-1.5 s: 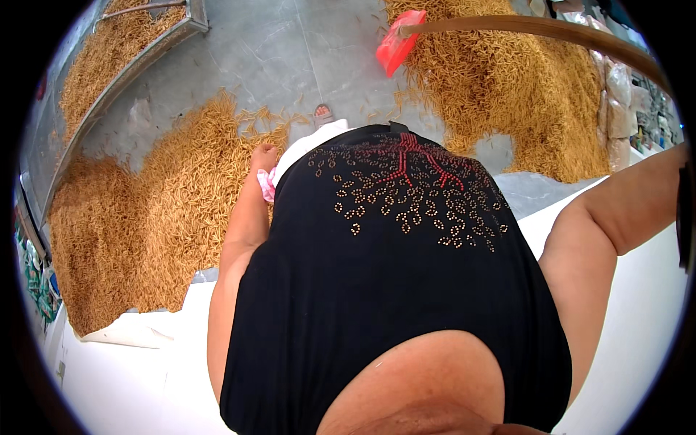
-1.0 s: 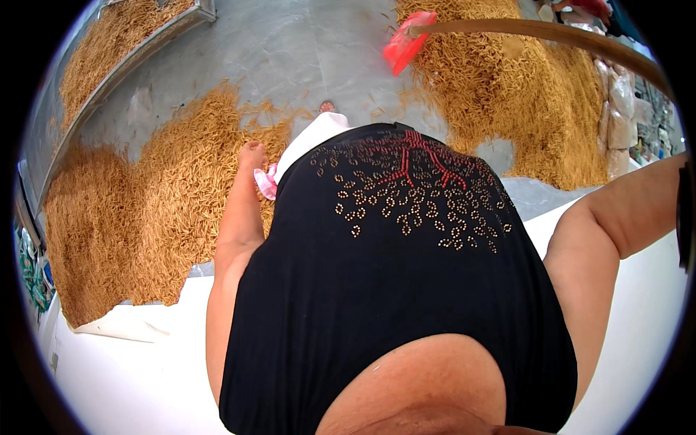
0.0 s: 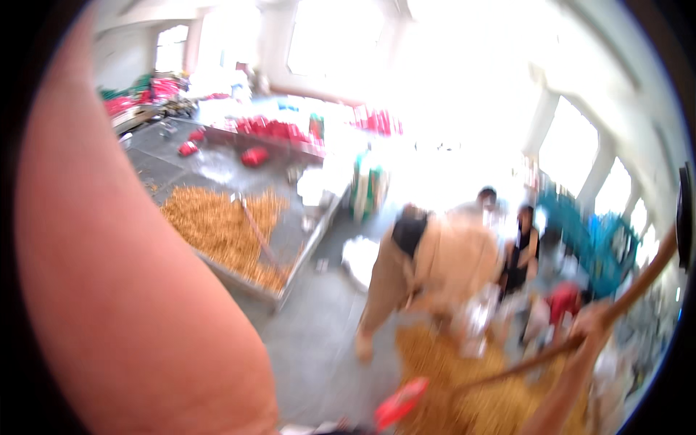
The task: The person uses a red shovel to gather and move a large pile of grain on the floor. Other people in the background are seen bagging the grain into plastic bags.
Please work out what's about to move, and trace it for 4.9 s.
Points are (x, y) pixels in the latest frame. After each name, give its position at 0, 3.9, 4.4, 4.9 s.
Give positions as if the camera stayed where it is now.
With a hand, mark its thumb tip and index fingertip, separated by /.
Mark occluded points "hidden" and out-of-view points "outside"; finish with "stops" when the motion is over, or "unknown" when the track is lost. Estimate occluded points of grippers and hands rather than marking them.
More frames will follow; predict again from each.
red shovel with wooden handle: (502, 375) (353, 380) (331, 385) (339, 381)
right hand: (586, 320)/(588, 319) (338, 371)/(337, 372) (323, 377)/(322, 379) (325, 374)/(323, 375)

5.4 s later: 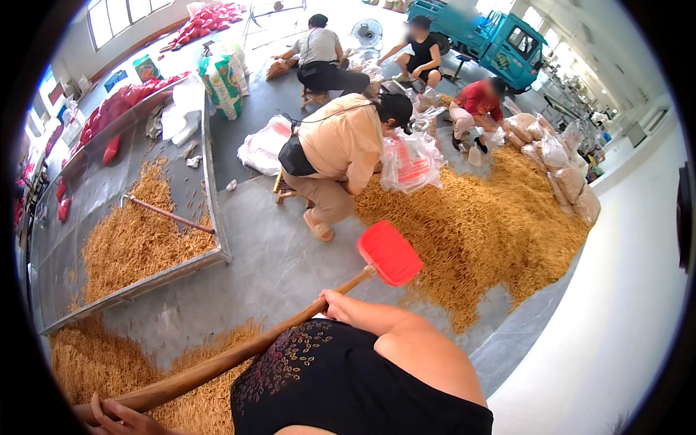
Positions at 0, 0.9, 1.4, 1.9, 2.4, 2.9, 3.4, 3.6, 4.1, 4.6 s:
red shovel with wooden handle: (336, 293) (315, 294) (325, 295) (352, 259) (340, 262) (333, 220) (339, 259) (337, 267) (353, 289) (369, 307)
left hand: (104, 405)/(96, 397) outside unknown
right hand: (319, 295)/(319, 296) (308, 293)/(310, 294) (318, 286)/(319, 288) (324, 269)/(324, 274) (308, 277)/(308, 279) (327, 224)/(328, 226) (335, 254)/(338, 255) (333, 260)/(337, 260) (350, 276)/(352, 277) (372, 288)/(374, 289)

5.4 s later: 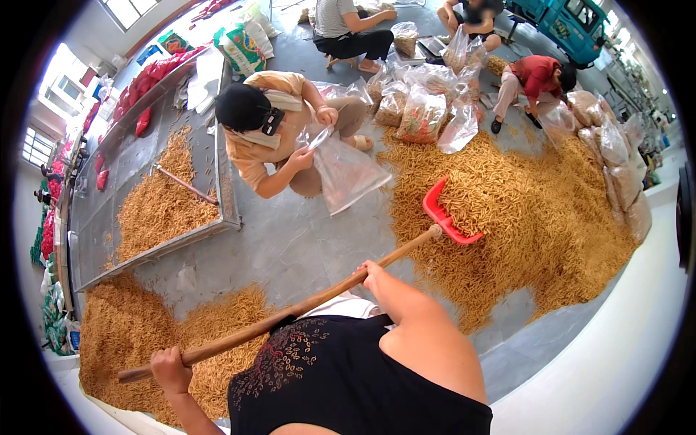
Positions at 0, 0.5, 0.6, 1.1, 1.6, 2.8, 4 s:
red shovel with wooden handle: (348, 284) (362, 283) (361, 284) (360, 286) (357, 292) (343, 310) (339, 297)
left hand: (179, 360)/(178, 361) (185, 372)/(185, 374) (187, 371)/(186, 372) (222, 362)/(216, 364) (223, 370)/(217, 372) (210, 410)/(206, 409) (218, 400)/(215, 397)
right hand: (362, 264)/(362, 266) (377, 261)/(376, 265) (377, 263)/(377, 266) (377, 267)/(377, 269) (372, 271)/(373, 274) (340, 303)/(339, 307) (339, 286)/(347, 289)

